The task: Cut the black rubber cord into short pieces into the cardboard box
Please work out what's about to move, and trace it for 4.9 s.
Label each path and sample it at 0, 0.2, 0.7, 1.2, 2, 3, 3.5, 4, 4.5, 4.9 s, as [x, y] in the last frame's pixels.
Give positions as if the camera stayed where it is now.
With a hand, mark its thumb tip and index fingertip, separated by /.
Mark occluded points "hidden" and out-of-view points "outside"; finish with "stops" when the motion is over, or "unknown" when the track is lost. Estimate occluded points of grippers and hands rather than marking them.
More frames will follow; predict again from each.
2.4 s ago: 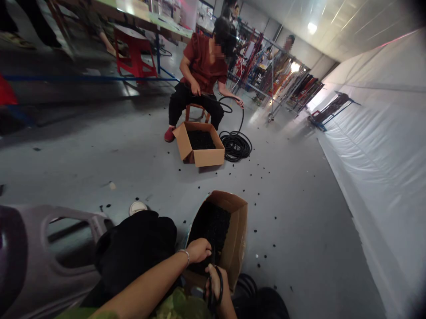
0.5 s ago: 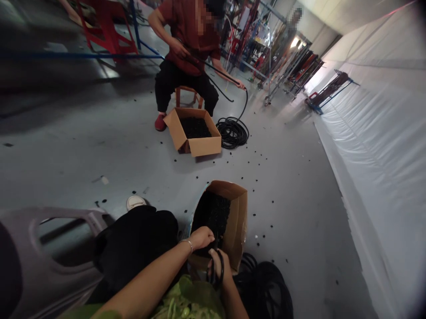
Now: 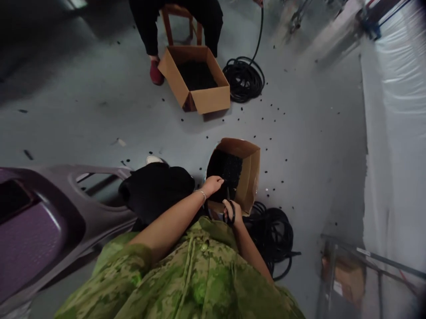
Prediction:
black rubber cord: [222, 184] [223, 185] [226, 186] [226, 187] [225, 189] stops
left hand: [223, 180]/[223, 184] [225, 182]/[226, 186] [228, 184]/[229, 187] [229, 184]/[230, 188] [227, 188]/[228, 193] [231, 186]/[229, 191] [234, 188]/[228, 194] stops
right hand: [223, 199]/[223, 206] [227, 199]/[224, 203] [227, 197]/[226, 194] [226, 195]/[226, 194] [226, 199]/[226, 208] [227, 197]/[226, 196] [228, 196]/[226, 197] [227, 200]/[225, 202] [226, 201]/[224, 208] [227, 200]/[225, 202]

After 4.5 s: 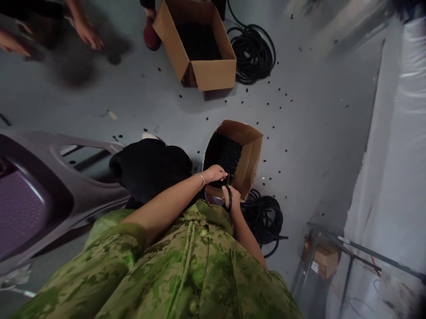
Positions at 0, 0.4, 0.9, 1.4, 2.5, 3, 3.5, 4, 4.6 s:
black-handled scissors: [228, 189] [230, 187] [230, 189] [230, 189] [227, 191] [225, 194] [233, 186] [234, 183] [235, 182]
left hand: [230, 175]/[224, 180] [230, 176]/[224, 181] [228, 178]/[223, 183] [228, 178]/[222, 183] [223, 165]/[223, 171] [225, 165]/[229, 171] [224, 160]/[226, 164] [229, 167]/[229, 171] [229, 169]/[230, 174]
right hand: [223, 186]/[221, 192] [224, 185]/[222, 187] [223, 186]/[221, 188] [224, 187]/[222, 188] [221, 189]/[219, 194] [219, 188]/[219, 195] [227, 184]/[226, 181] [228, 182]/[227, 175] [228, 180]/[227, 173]

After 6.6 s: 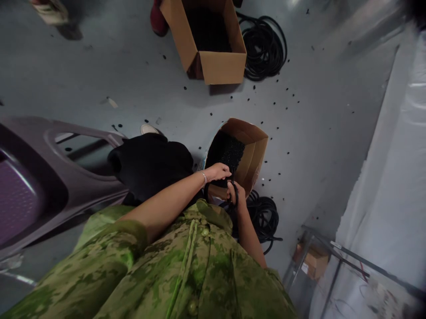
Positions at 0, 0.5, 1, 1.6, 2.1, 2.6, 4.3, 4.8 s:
left hand: [234, 176]/[227, 177] [234, 176]/[226, 177] [232, 173]/[225, 176] [231, 172]/[225, 175] [228, 163]/[226, 169] [228, 166]/[231, 170] [235, 174]/[232, 179] [237, 176]/[232, 181]

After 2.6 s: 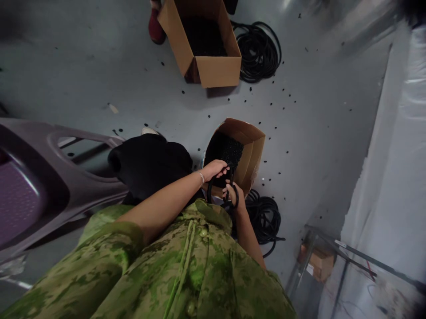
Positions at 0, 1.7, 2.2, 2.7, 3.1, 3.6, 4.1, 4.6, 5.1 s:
black rubber cord: [220, 172] [221, 179] [221, 180] [221, 180] [220, 178] stops
left hand: [226, 165]/[229, 169] [233, 172]/[230, 177] [235, 175]/[231, 179] [232, 175]/[229, 179] [227, 172]/[226, 175] [227, 173]/[226, 177] [228, 175]/[226, 178] [229, 173]/[226, 175] [228, 170]/[225, 173]

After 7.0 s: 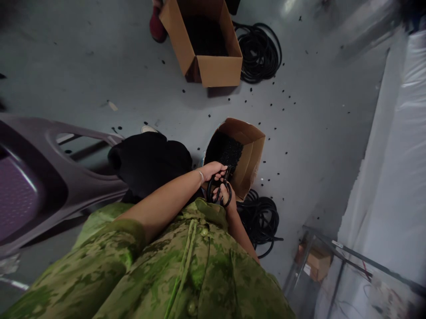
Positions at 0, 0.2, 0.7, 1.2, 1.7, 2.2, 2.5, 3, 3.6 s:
right hand: [221, 182]/[219, 180] [220, 182]/[218, 181] [221, 185]/[218, 182] [224, 182]/[220, 180] [227, 186]/[225, 181] [228, 183]/[227, 177] [226, 182]/[226, 176] [226, 181]/[225, 177] [222, 183]/[222, 182]

